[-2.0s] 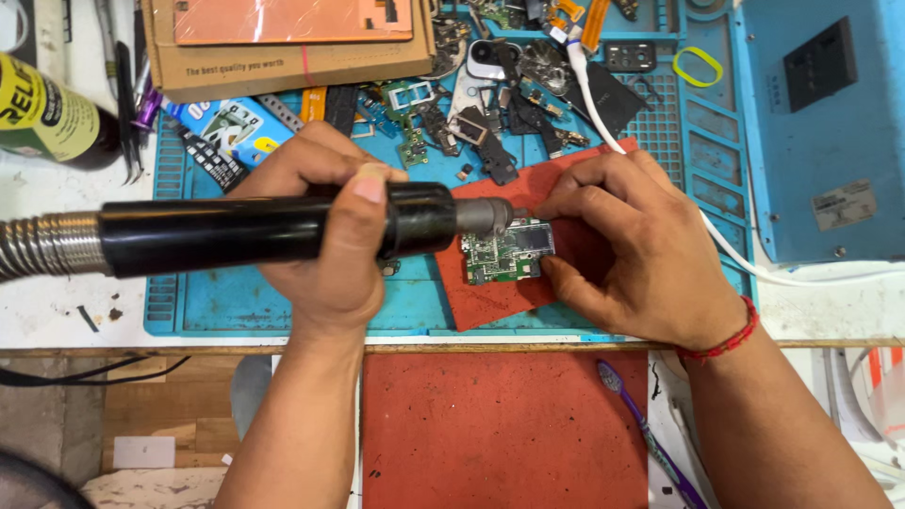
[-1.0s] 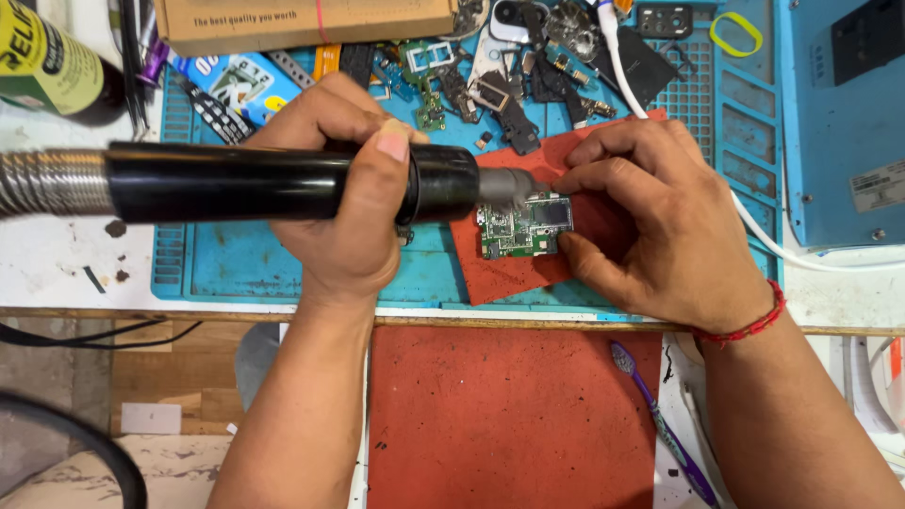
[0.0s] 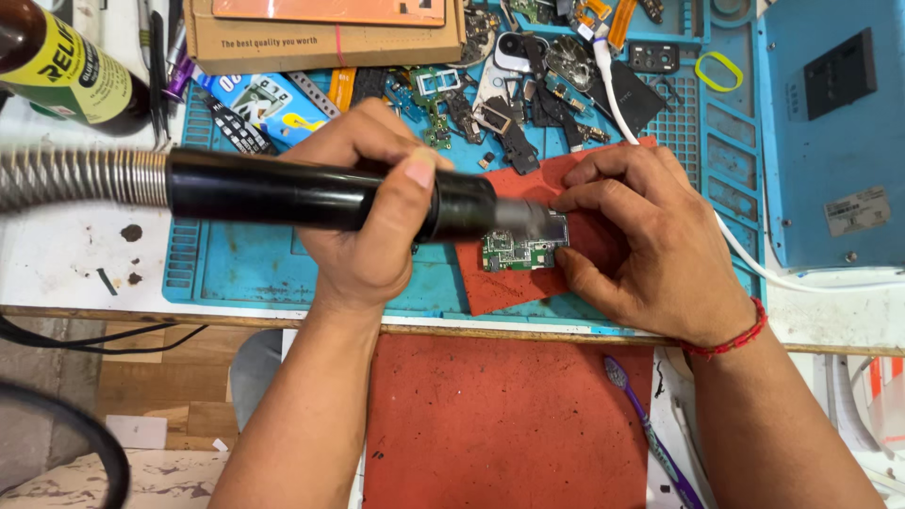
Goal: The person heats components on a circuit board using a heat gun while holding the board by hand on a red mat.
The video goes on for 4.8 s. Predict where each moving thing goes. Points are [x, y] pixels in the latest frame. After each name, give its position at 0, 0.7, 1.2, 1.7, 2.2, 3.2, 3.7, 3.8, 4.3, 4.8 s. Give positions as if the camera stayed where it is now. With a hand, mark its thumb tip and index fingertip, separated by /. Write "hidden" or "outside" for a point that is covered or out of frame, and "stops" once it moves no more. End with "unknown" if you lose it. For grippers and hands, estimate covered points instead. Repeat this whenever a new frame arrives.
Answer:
black hot air gun with hose: [344, 199] [327, 206] [326, 201] [346, 210] [348, 209] [348, 198] [358, 202] [348, 190] [351, 200] [347, 202]
left hand: [419, 161]/[410, 178] [416, 170]/[398, 190] [399, 176]/[390, 196] [407, 171]/[400, 191] [423, 176]/[413, 202] [430, 163]/[417, 187] [431, 160]/[419, 186] [421, 153]/[411, 184] [427, 172]/[416, 182] [418, 159]/[414, 180]
right hand: [564, 256]/[560, 206] [572, 260]/[566, 208] [568, 240]/[574, 207] [572, 255]/[572, 214] [579, 257]/[571, 200] [583, 249]/[571, 195] stops

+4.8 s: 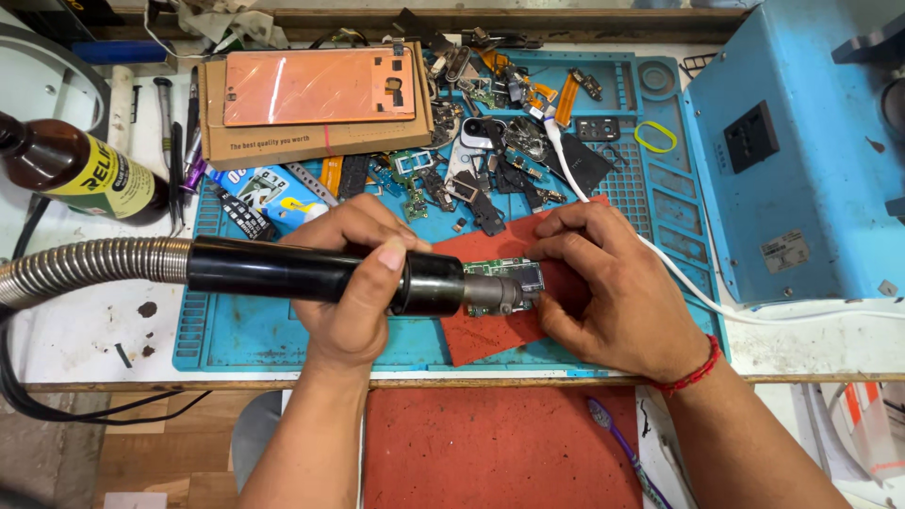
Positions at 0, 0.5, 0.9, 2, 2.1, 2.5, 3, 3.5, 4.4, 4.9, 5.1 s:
black hot air gun with hose: [334, 276] [339, 270] [345, 272] [323, 263] [329, 267] [325, 267] [336, 263] [335, 267] [338, 286] [325, 312] [328, 313]
left hand: [391, 238]/[390, 254] [397, 234]/[392, 248] [403, 241]/[396, 258] [387, 229]/[383, 255] [392, 230]/[386, 256] [390, 237]/[386, 250] [397, 233]/[385, 254] [388, 233]/[379, 255] [379, 249]/[382, 267] [371, 268]/[373, 291] [370, 266]/[374, 285]
right hand: [546, 299]/[533, 255] [543, 302]/[529, 253] [541, 304]/[528, 258] [540, 300]/[527, 253] [540, 298]/[526, 252] [541, 297]/[525, 252] [538, 295]/[526, 251] [539, 309]/[528, 263] [560, 300]/[552, 256] [557, 306]/[547, 259] [551, 306]/[541, 256]

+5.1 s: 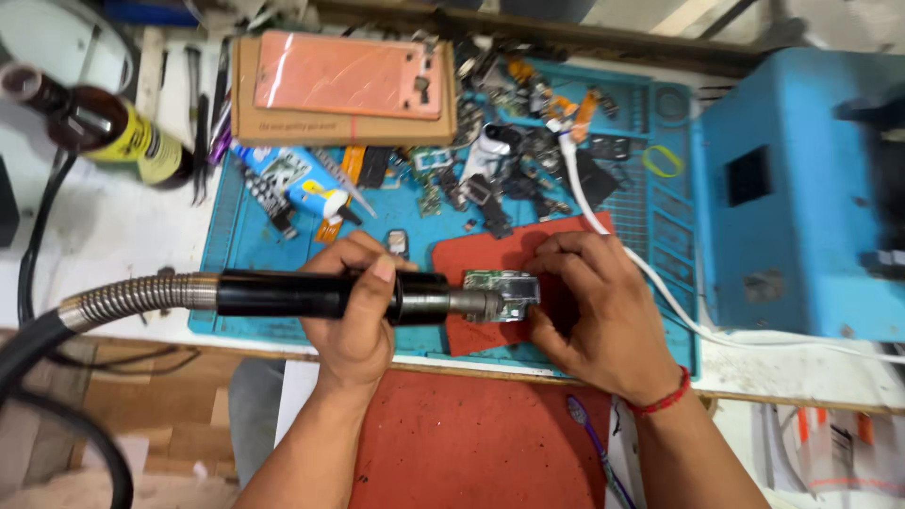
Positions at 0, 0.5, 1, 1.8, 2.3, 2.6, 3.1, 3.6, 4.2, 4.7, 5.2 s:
black hot air gun with hose: [339, 296] [328, 291] [323, 282] [336, 283] [330, 275] [318, 275] [327, 279] [323, 282] [320, 281] [319, 266] [306, 272]
left hand: [381, 258]/[382, 275] [374, 258]/[375, 272] [370, 245]/[369, 264] [378, 246]/[373, 263] [372, 238]/[369, 259] [372, 245]/[369, 264] [382, 250]/[376, 268] [376, 246]/[372, 263] [373, 246]/[368, 268] [375, 236]/[369, 261] [361, 239]/[358, 254]
right hand: [538, 312]/[534, 267] [539, 313]/[534, 270] [538, 315]/[533, 275] [540, 307]/[535, 268] [538, 305]/[531, 267] [535, 301]/[530, 265] [542, 307]/[537, 263] [538, 305]/[532, 261] [532, 298]/[525, 254] stops

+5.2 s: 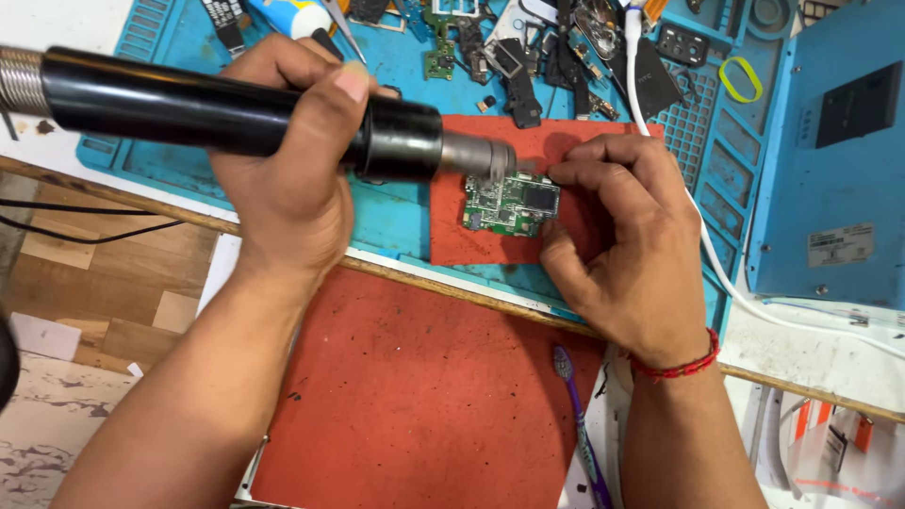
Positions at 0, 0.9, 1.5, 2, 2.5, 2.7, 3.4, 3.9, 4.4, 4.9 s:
black hot air gun with hose: [269, 120] [277, 123] [276, 125] [286, 142] [284, 139] [283, 135] [289, 145] [299, 152] [289, 139] [297, 137]
left hand: [357, 90]/[348, 116] [373, 99]/[358, 138] [369, 97]/[352, 128] [381, 119]/[364, 150] [358, 114]/[348, 149] [361, 118]/[346, 145] [375, 122]/[362, 146] [368, 119]/[356, 132] [370, 98]/[354, 130] [387, 119]/[374, 138]
right hand: [563, 226]/[561, 172] [563, 233]/[566, 188] [562, 231]/[563, 185] [566, 241]/[564, 188] [569, 232]/[568, 195] stops

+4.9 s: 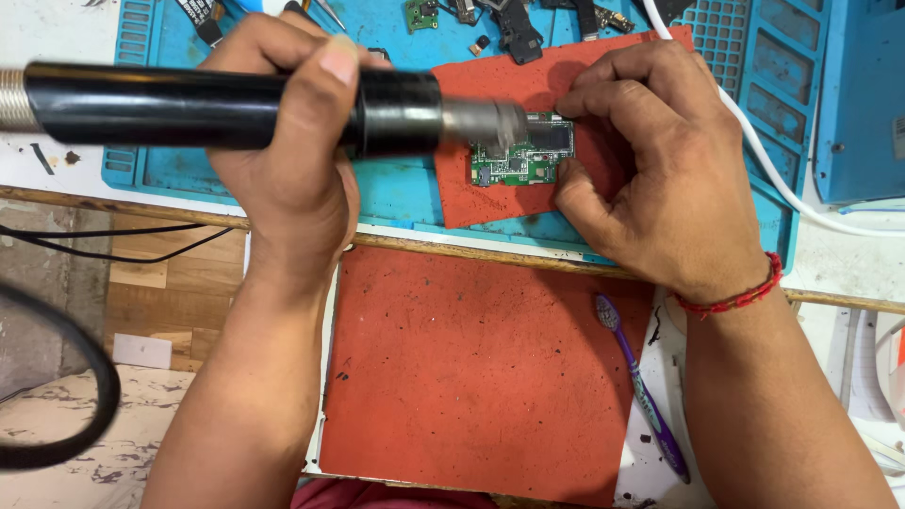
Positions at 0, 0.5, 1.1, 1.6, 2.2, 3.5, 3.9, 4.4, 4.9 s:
black hot air gun with hose: [259, 109] [268, 114] [250, 110] [261, 116] [251, 108] [255, 126] [248, 130] [253, 133] [236, 124]
left hand: [344, 70]/[343, 98] [340, 68]/[334, 107] [339, 61]/[338, 110] [346, 75]/[339, 106] [338, 58]/[336, 94] [325, 60]/[333, 106] [320, 66]/[325, 117] [321, 78]/[332, 119] [312, 62]/[317, 97]
right hand: [578, 166]/[576, 123] [583, 162]/[575, 120] [590, 161]/[574, 118] [586, 162]/[572, 116] [581, 171]/[572, 109] [581, 175]/[571, 105] [574, 174]/[571, 98] stops

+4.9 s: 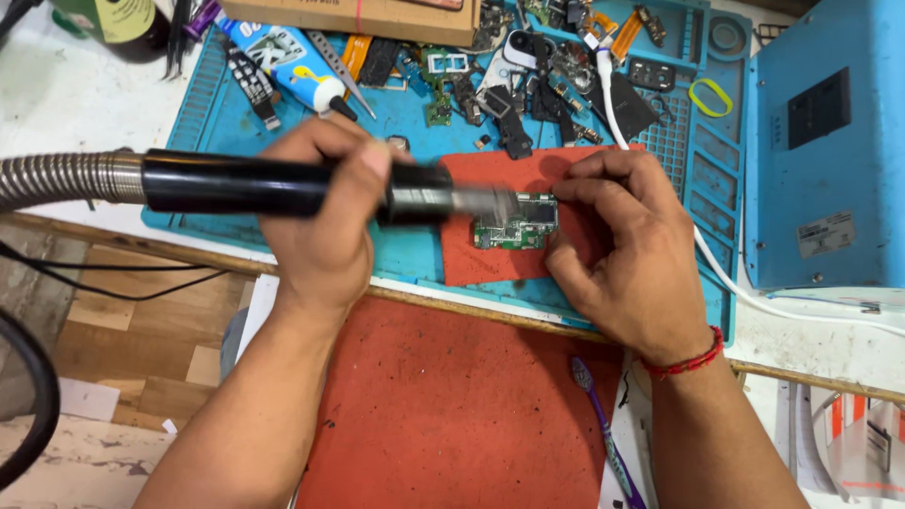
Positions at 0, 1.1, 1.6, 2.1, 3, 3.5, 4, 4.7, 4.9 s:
left hand: [378, 150]/[372, 173] [386, 147]/[380, 170] [384, 151]/[375, 169] [381, 165]/[380, 185] [381, 158]/[380, 184] [380, 158]/[378, 182] [387, 164]/[384, 187] stops

